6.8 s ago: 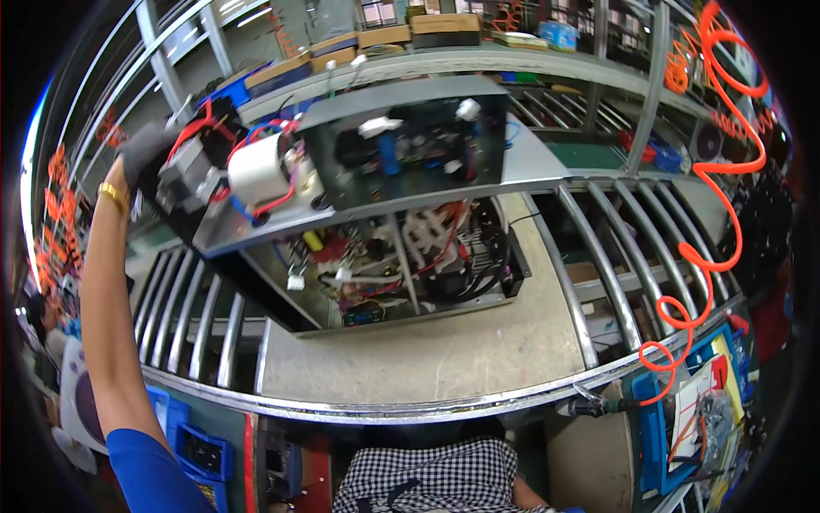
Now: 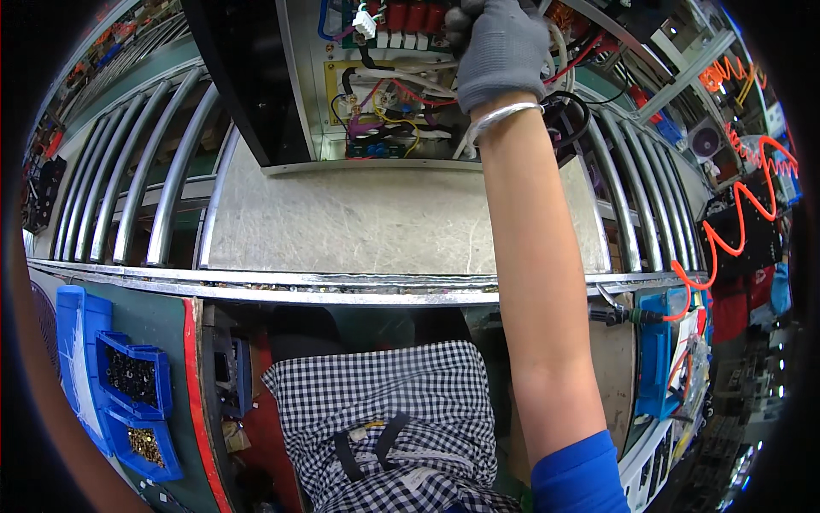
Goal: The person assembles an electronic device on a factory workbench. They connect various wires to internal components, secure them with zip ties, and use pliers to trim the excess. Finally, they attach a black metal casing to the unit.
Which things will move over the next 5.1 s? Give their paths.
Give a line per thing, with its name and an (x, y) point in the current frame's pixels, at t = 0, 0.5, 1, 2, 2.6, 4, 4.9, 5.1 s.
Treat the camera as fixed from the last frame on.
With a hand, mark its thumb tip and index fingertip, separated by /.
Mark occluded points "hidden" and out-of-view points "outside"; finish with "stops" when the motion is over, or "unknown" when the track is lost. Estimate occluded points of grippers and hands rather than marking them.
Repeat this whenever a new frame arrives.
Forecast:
bunch of white zip ties: hidden hidden hidden (328, 71) (313, 63) (319, 86) (332, 79) (347, 66)
right hand: outside outside (491, 10)/(469, 20) (453, 203)/(437, 186) (439, 208)/(430, 203) (463, 163)/(472, 145) stops

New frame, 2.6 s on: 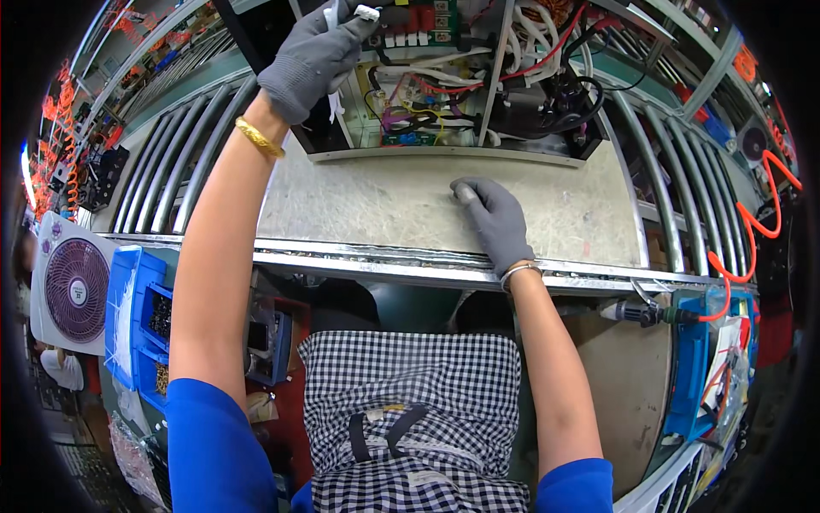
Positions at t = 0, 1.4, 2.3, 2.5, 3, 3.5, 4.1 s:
bunch of white zip ties: (334, 64) (343, 82) (357, 77) (369, 66) (329, 93) (346, 73) (349, 66)
left hand: (367, 7)/(382, 3) outside/(348, 2) outside outside outside/(319, 0) outside outside
right hand: (463, 190)/(459, 187) (489, 149)/(498, 133) stops

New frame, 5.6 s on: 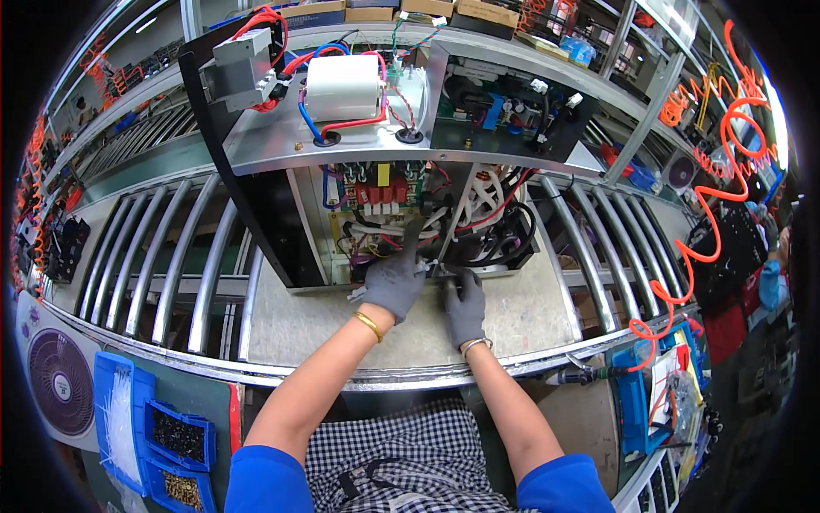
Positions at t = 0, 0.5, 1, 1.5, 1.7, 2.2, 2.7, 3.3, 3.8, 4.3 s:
bunch of white zip ties: (361, 292) (358, 308) (414, 295) (423, 290) (429, 291) (436, 290) (415, 297) (411, 298) (427, 298) (426, 298)
single white zip tie: hidden hidden (486, 223) (467, 210) (470, 205) (464, 205) (446, 205) (444, 223) (439, 227) (434, 228)
left hand: (421, 267)/(411, 221) (422, 280)/(418, 237) (413, 211)/(418, 226) (426, 210)/(428, 226) (428, 207)/(429, 220) (425, 205)/(429, 222) (415, 217)/(408, 211) (429, 219)/(431, 225) stops
right hand: (450, 283)/(452, 268) (442, 277)/(441, 263) (521, 233)/(520, 228) (488, 223)/(497, 216) (497, 212)/(504, 206) (501, 213)/(507, 206) (459, 206)/(468, 198) (454, 230)/(462, 223) (446, 232)/(457, 224) (443, 232)/(456, 224)

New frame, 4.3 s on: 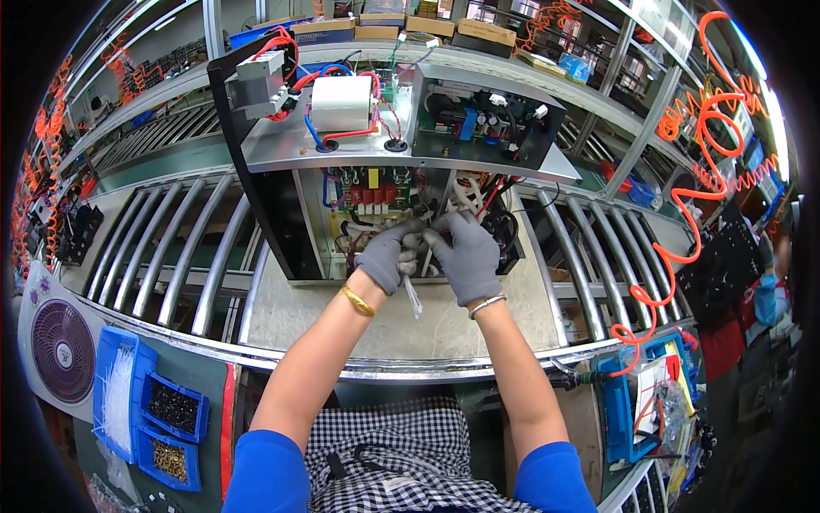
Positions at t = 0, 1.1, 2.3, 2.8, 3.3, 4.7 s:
bunch of white zip ties: (413, 295) (392, 299) (383, 285) (374, 281) (453, 201) (477, 153)
black wire with white connector: (539, 113) (539, 113) (539, 113) (539, 113) (526, 97) (520, 114)
left hand: (412, 221)/(417, 225) (417, 232)/(416, 242) (418, 204)/(424, 215) (411, 215)/(407, 237) (477, 197)/(467, 206) (487, 156)/(489, 146)
right hand: (428, 233)/(441, 227) (433, 234)/(435, 228) (424, 229)/(415, 230) (476, 196)/(478, 194) (517, 117)/(533, 98) (509, 148)/(523, 128)

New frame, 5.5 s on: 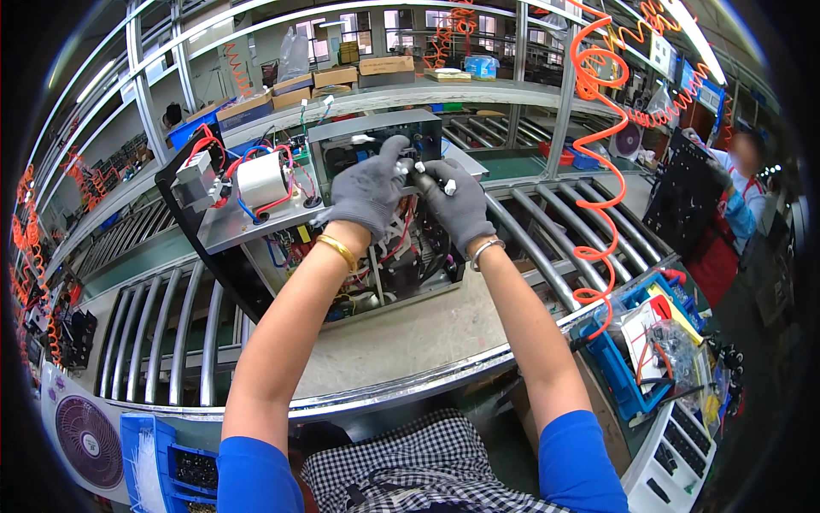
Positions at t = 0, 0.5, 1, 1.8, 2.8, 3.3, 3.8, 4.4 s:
bunch of white zip ties: (402, 168) (385, 180) (386, 177) (385, 194) (345, 187) (341, 217) (337, 208) (309, 176)
black wire with white connector: (448, 186) (440, 179) (446, 194) (436, 166) (435, 154) (413, 174) hidden hidden
black cable with flat white plug: (363, 140) (333, 172) hidden hidden hidden (321, 165) stops
left hand: (402, 168)/(400, 158) (393, 177)/(383, 174) (395, 177)/(383, 172) (384, 194)/(385, 183) (358, 179)/(357, 173) (362, 203)/(368, 202) (354, 198)/(364, 220) (302, 160)/(314, 180)
right hand: (422, 178)/(422, 170) (411, 175)/(415, 166) (408, 186)/(412, 176) (417, 173)/(427, 175) (411, 168)/(425, 171) (404, 185)/(406, 173) (378, 212)/(365, 197) (370, 185)/(363, 178)

